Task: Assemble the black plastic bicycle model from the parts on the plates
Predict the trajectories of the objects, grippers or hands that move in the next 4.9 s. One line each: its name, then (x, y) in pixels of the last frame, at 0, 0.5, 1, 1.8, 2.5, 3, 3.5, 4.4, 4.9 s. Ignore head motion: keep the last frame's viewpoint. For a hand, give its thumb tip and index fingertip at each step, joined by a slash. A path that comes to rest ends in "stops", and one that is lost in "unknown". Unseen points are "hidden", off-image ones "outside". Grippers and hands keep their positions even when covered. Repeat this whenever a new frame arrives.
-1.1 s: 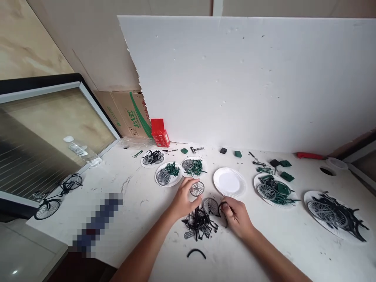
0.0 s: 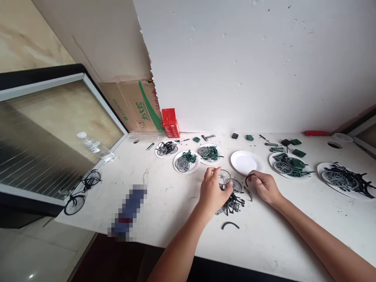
curved black plastic fender: (247, 177) (253, 171) (247, 178) (244, 174) (248, 173) (246, 172) (247, 171) (237, 173) (234, 174)
right hand: (251, 173)/(248, 181) (257, 171)/(252, 178) (251, 174)/(249, 183) (250, 173)/(245, 180) (253, 172)/(248, 177) (252, 172)/(246, 177) (253, 171)/(243, 171) (242, 171)/(233, 173) (239, 175)/(230, 174)

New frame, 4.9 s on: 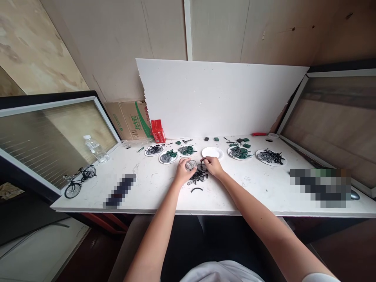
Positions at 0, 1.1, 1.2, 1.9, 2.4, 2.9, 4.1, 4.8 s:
curved black plastic fender: (202, 161) (199, 161) (198, 161) (196, 160) (201, 158) (195, 160) stops
left hand: (195, 167)/(192, 159) (197, 164)/(195, 156) (196, 164)/(195, 156) (193, 164)/(188, 158) (194, 157)/(189, 155) (197, 162)/(194, 160) (196, 161)/(194, 162) (194, 160)/(192, 162)
right hand: (205, 160)/(200, 162) (200, 161)/(201, 166) (199, 161)/(199, 166) (198, 160)/(197, 163) (202, 157)/(201, 161) (195, 160)/(196, 165) (196, 163)/(196, 167) (194, 165)/(194, 164)

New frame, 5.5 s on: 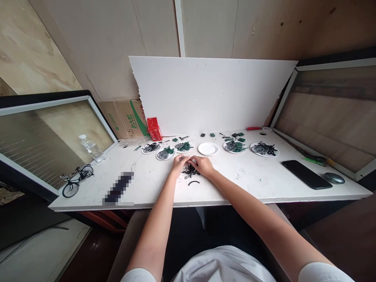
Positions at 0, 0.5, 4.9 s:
right hand: (190, 162)/(191, 161) (191, 162)/(192, 162) (226, 119)/(216, 115)

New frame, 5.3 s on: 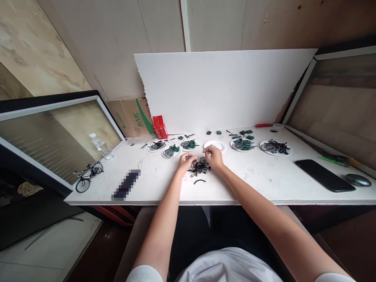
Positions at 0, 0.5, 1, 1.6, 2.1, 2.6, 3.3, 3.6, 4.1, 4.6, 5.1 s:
right hand: (206, 152)/(203, 153) (209, 154)/(206, 155) (208, 155)/(205, 156) (205, 158)/(202, 158) (199, 163)/(198, 164) (199, 158)/(200, 160) (202, 154)/(202, 155) (201, 154)/(201, 156) (201, 155)/(201, 157) (199, 155)/(199, 156) (198, 157)/(197, 157)

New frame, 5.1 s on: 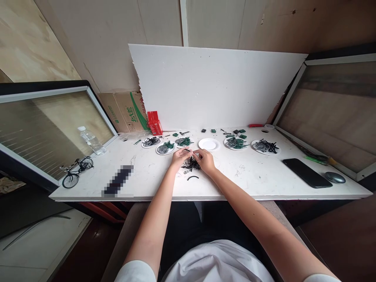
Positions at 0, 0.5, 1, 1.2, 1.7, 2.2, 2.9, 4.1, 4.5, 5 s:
left hand: (192, 152)/(189, 147) (192, 153)/(189, 147) (191, 151)/(191, 153) (191, 151)/(190, 152) (190, 151)/(189, 151) (192, 153)/(190, 152) (192, 154)/(190, 153) (185, 148)/(180, 147) stops
right hand: (193, 154)/(192, 154) (192, 155)/(191, 155) (196, 150)/(195, 152) (195, 150)/(195, 153) (194, 152)/(195, 155) (194, 153)/(194, 149) (194, 154)/(193, 151) (195, 160)/(191, 160) (193, 170)/(191, 166) (191, 163)/(190, 164)

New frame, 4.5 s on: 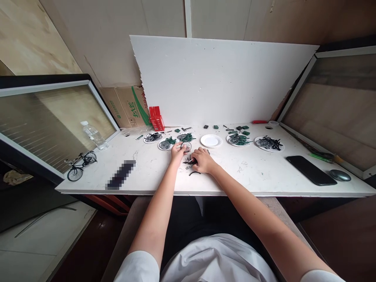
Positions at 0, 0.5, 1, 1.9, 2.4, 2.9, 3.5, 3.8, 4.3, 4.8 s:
left hand: (187, 143)/(183, 143) (187, 143)/(182, 143) (192, 147)/(191, 145) (194, 148)/(193, 147) (194, 148)/(193, 147) (194, 148)/(193, 147) (194, 149)/(193, 147) (195, 149)/(193, 145) stops
right hand: (195, 165)/(193, 162) (193, 159)/(193, 159) (199, 147)/(197, 150) (199, 146)/(200, 155) (197, 148)/(198, 155) (197, 148)/(199, 149) stops

